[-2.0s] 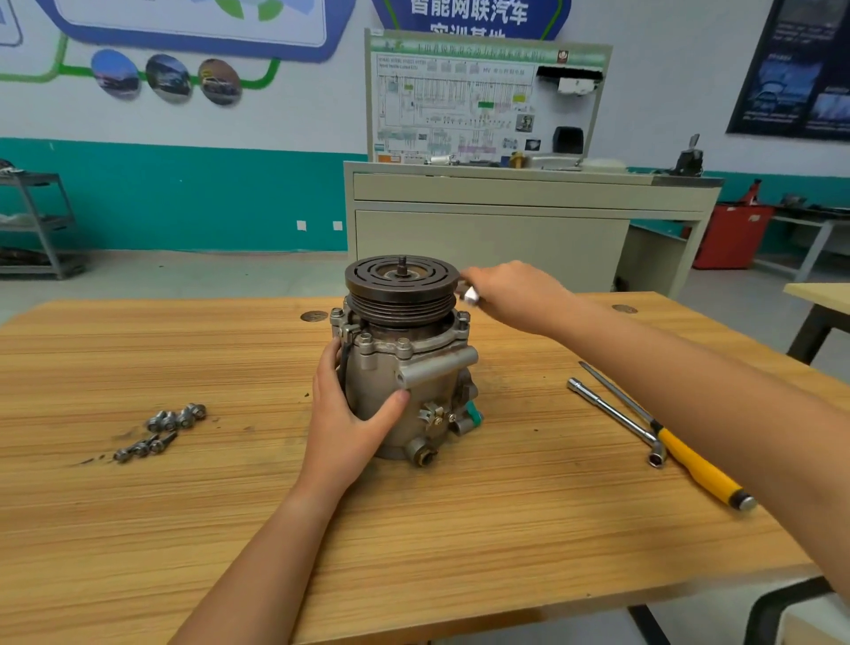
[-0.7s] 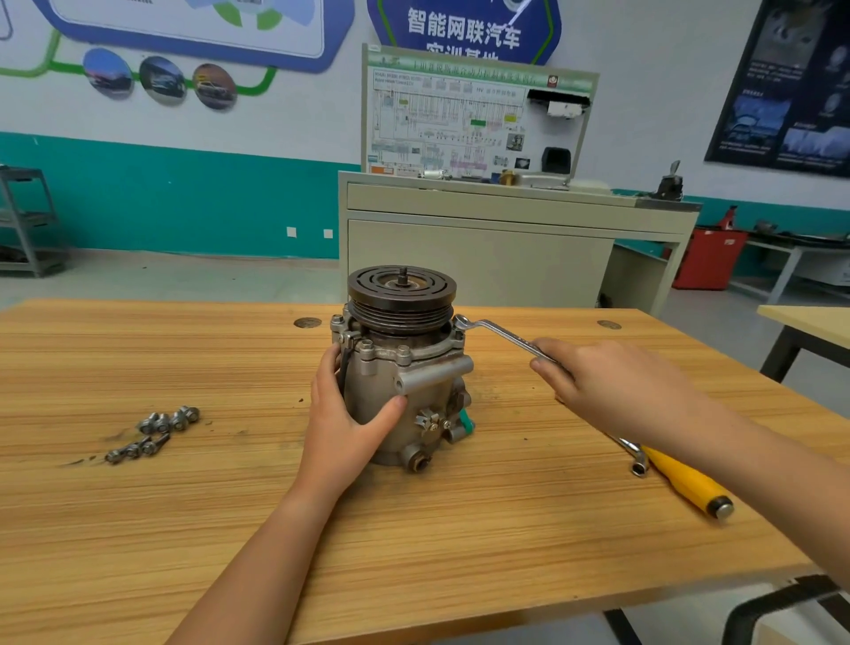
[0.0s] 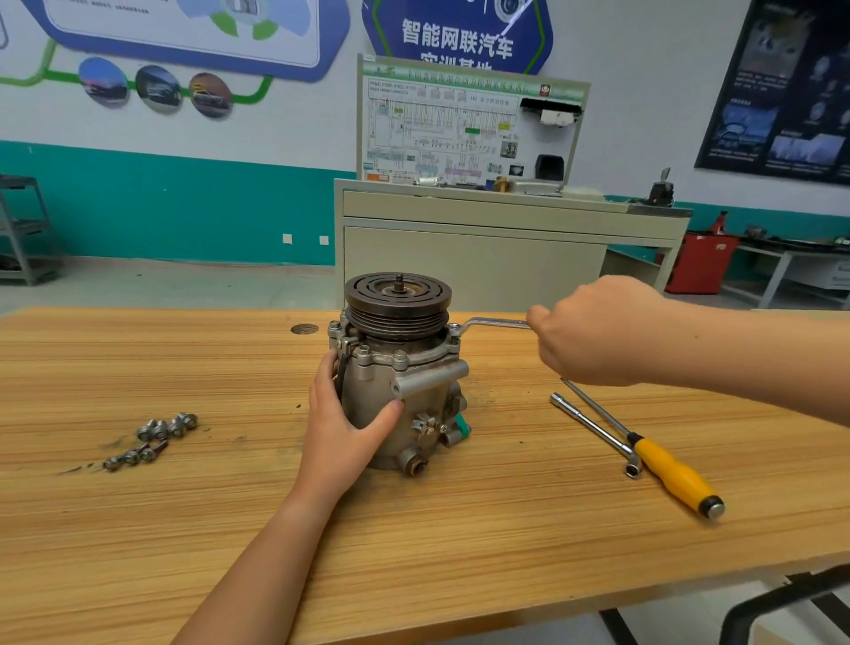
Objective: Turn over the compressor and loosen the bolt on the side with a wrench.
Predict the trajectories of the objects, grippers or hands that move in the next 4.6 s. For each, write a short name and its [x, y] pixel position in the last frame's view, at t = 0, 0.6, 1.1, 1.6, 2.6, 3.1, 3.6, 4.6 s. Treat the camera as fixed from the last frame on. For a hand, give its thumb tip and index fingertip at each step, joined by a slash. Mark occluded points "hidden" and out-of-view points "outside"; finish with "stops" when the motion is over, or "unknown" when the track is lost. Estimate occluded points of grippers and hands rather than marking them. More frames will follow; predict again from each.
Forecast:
metal compressor with pulley: [398, 374] [399, 371] [405, 380] [405, 380] [405, 380] [400, 369] [397, 371] [379, 362]
offset ring wrench: [529, 324] [518, 277] [514, 362] [504, 407] [504, 409] [460, 361] [469, 355] [512, 341]
short steel bolt: [454, 330] [455, 333] [455, 333] [457, 333] [287, 405] [185, 448] stops
left hand: [398, 403]/[336, 344] [402, 403]/[337, 340] [441, 297]/[446, 251] [461, 329]/[467, 327] [177, 444]/[150, 436] [342, 301]/[347, 309] [319, 315]/[343, 338] [376, 357]/[300, 317]
right hand: [535, 327]/[551, 328] [515, 292]/[514, 288] [496, 365]/[486, 369] [483, 405]/[474, 407] [475, 407]/[471, 407] [394, 391]/[441, 344] [409, 399]/[462, 328] [500, 346]/[484, 324]

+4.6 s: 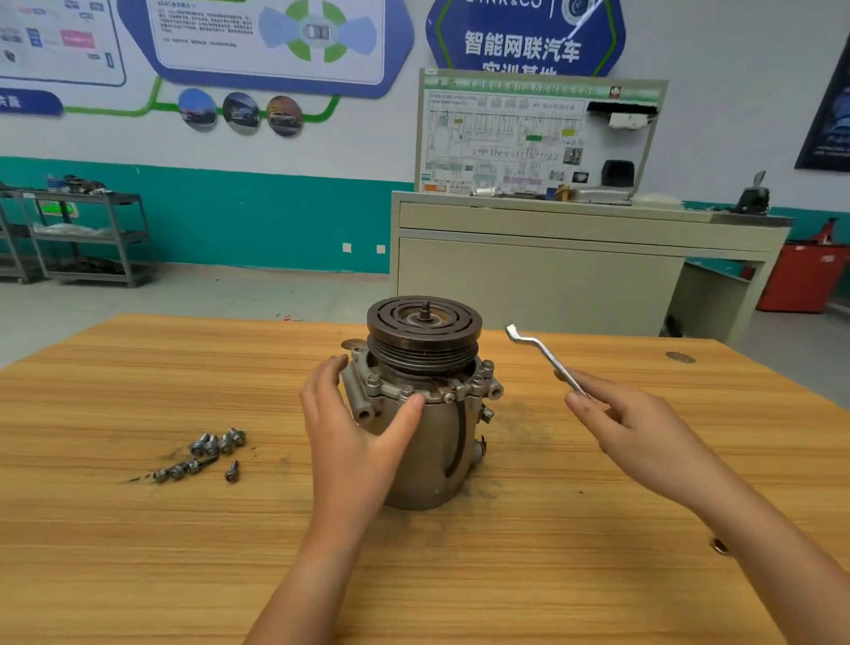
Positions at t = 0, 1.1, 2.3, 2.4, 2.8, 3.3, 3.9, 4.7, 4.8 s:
offset ring wrench: [575, 384] [518, 373] [536, 337] [580, 334] [560, 380] [540, 374] [538, 326] [530, 386] [527, 386]
left hand: [421, 395]/[346, 347] [354, 357]/[344, 339] [378, 403]/[355, 354] [375, 402]/[356, 354] [372, 394]/[351, 352] [376, 388]/[351, 351] [377, 392]/[350, 352] [386, 389]/[344, 351] [387, 390]/[345, 350]
right hand: [560, 389]/[542, 362] [564, 403]/[538, 396] [536, 332]/[539, 333] [575, 353]/[570, 340] [577, 382]/[541, 356] [575, 386]/[556, 384] [550, 330]/[535, 305] [572, 397]/[525, 378] [576, 396]/[529, 382]

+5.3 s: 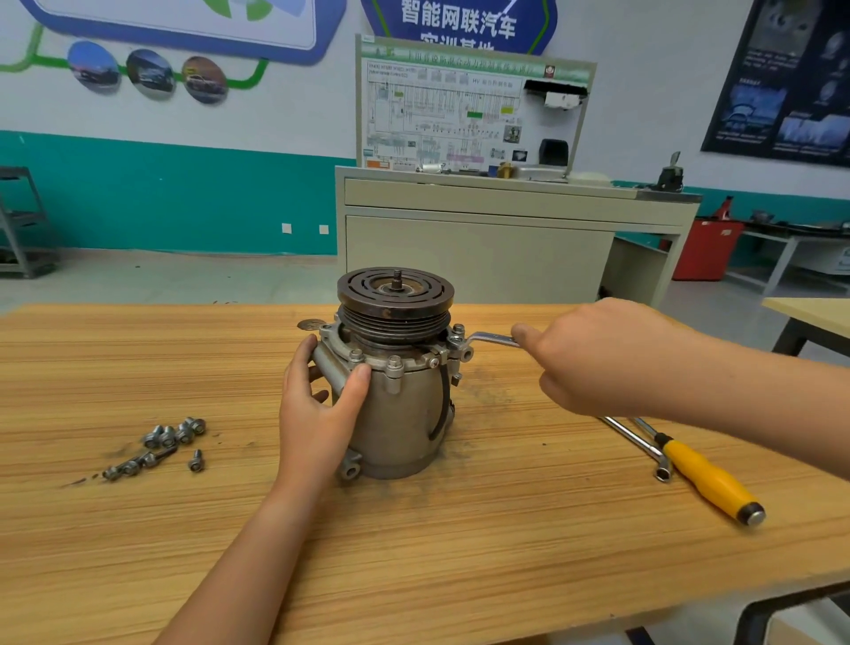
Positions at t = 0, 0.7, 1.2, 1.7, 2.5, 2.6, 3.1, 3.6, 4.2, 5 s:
metal compressor with pulley: [393, 374] [393, 374] [393, 372] [394, 373] [393, 373] [394, 374] [395, 372] [395, 372] [396, 372] [420, 372]
offset ring wrench: [513, 342] [474, 311] [540, 320] [504, 345] [468, 313] [493, 290] [508, 345] [500, 339] [458, 311] [496, 362]
left hand: [362, 361]/[314, 324] [350, 370]/[315, 327] [351, 368]/[315, 328] [353, 366]/[315, 328] [355, 367]/[317, 325] [356, 367]/[318, 324] [357, 366]/[319, 326] [412, 407]/[318, 321] [408, 413]/[307, 321] [460, 398]/[349, 340]
right hand: [536, 348]/[504, 321] [487, 306]/[467, 287] [561, 331]/[517, 281] [533, 357]/[504, 311] [489, 309]/[466, 300] [502, 310]/[488, 287] [553, 356]/[504, 315] [559, 350]/[487, 305] [472, 310]/[457, 301] [553, 376]/[484, 312]

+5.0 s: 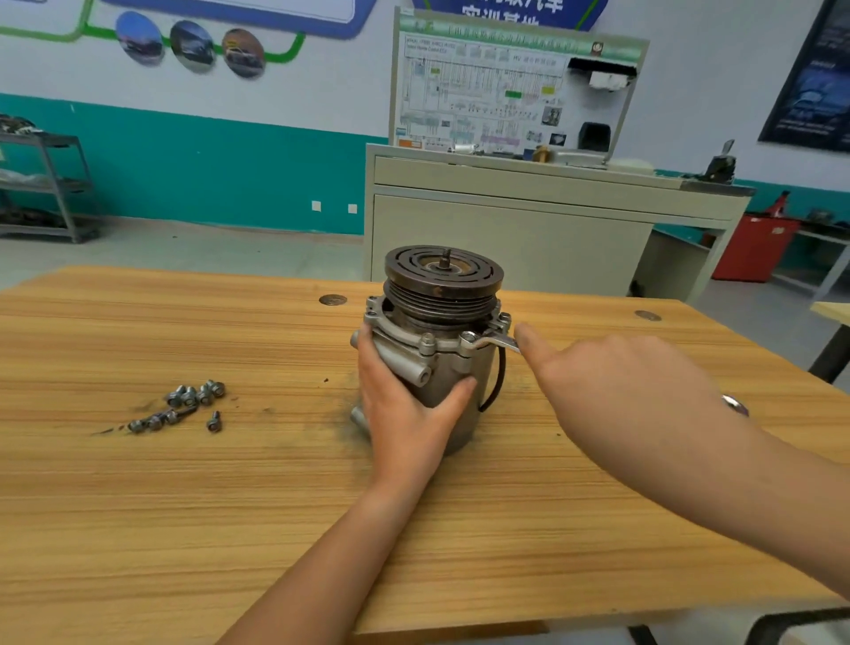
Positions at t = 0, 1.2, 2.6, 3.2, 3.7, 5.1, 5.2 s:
offset ring wrench: [514, 344] [552, 359] [492, 352] [544, 378] [577, 348] [575, 363] [554, 344]
left hand: [475, 380]/[367, 315] [443, 373]/[368, 323] [458, 376]/[362, 327] [458, 386]/[355, 324] [506, 372]/[395, 355] [421, 329]/[372, 297] [421, 330]/[371, 297]
right hand: [573, 363]/[505, 293] [572, 366]/[530, 319] [538, 371]/[492, 299] [543, 365]/[521, 328] [604, 362]/[561, 298] [594, 367]/[538, 297] [605, 362]/[549, 301]

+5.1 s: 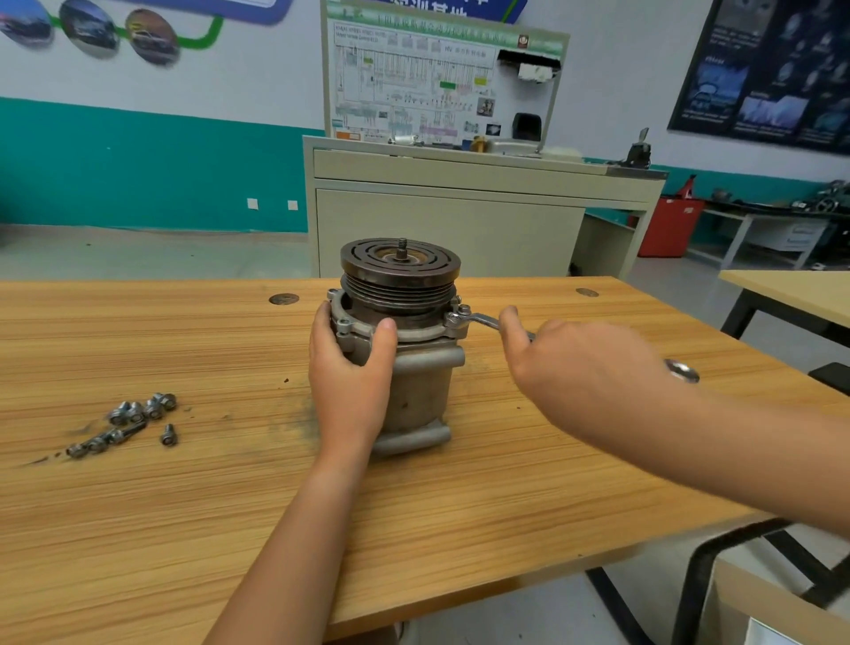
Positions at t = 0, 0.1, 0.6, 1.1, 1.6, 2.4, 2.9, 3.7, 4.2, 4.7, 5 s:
offset ring wrench: [530, 336] [509, 321] [534, 240] [511, 326] [485, 323] [460, 294] [525, 330] [471, 293] [525, 325] [509, 305] [482, 273]
right hand: [546, 339]/[491, 278] [555, 333]/[502, 281] [520, 258]/[510, 237] [534, 319]/[498, 303] [538, 339]/[493, 315] [478, 283]/[450, 272] [532, 334]/[504, 309] [489, 284]/[470, 279] [546, 334]/[521, 315] [532, 305]/[516, 297] [496, 275]/[478, 251]

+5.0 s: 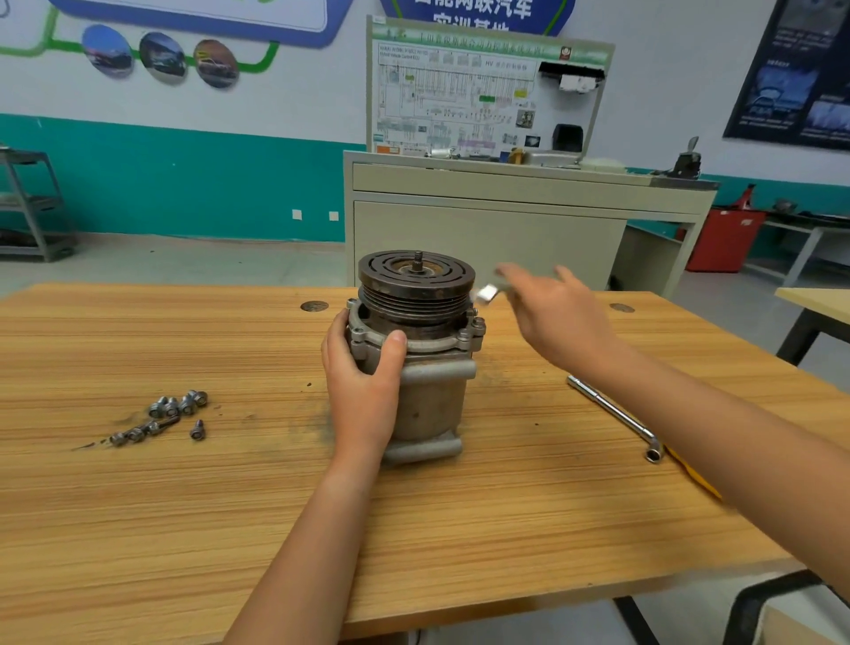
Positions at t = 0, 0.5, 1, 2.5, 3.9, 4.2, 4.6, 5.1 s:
offset ring wrench: [499, 286] [543, 350] [502, 336] [502, 335] [514, 338] [507, 311] [546, 302] [517, 341]
right hand: [513, 288]/[496, 264] [547, 348]/[508, 301] [531, 348]/[502, 300] [542, 350]/[493, 294] [545, 348]/[514, 307] [531, 308]/[505, 298] [547, 316]/[525, 287] [566, 355]/[514, 301]

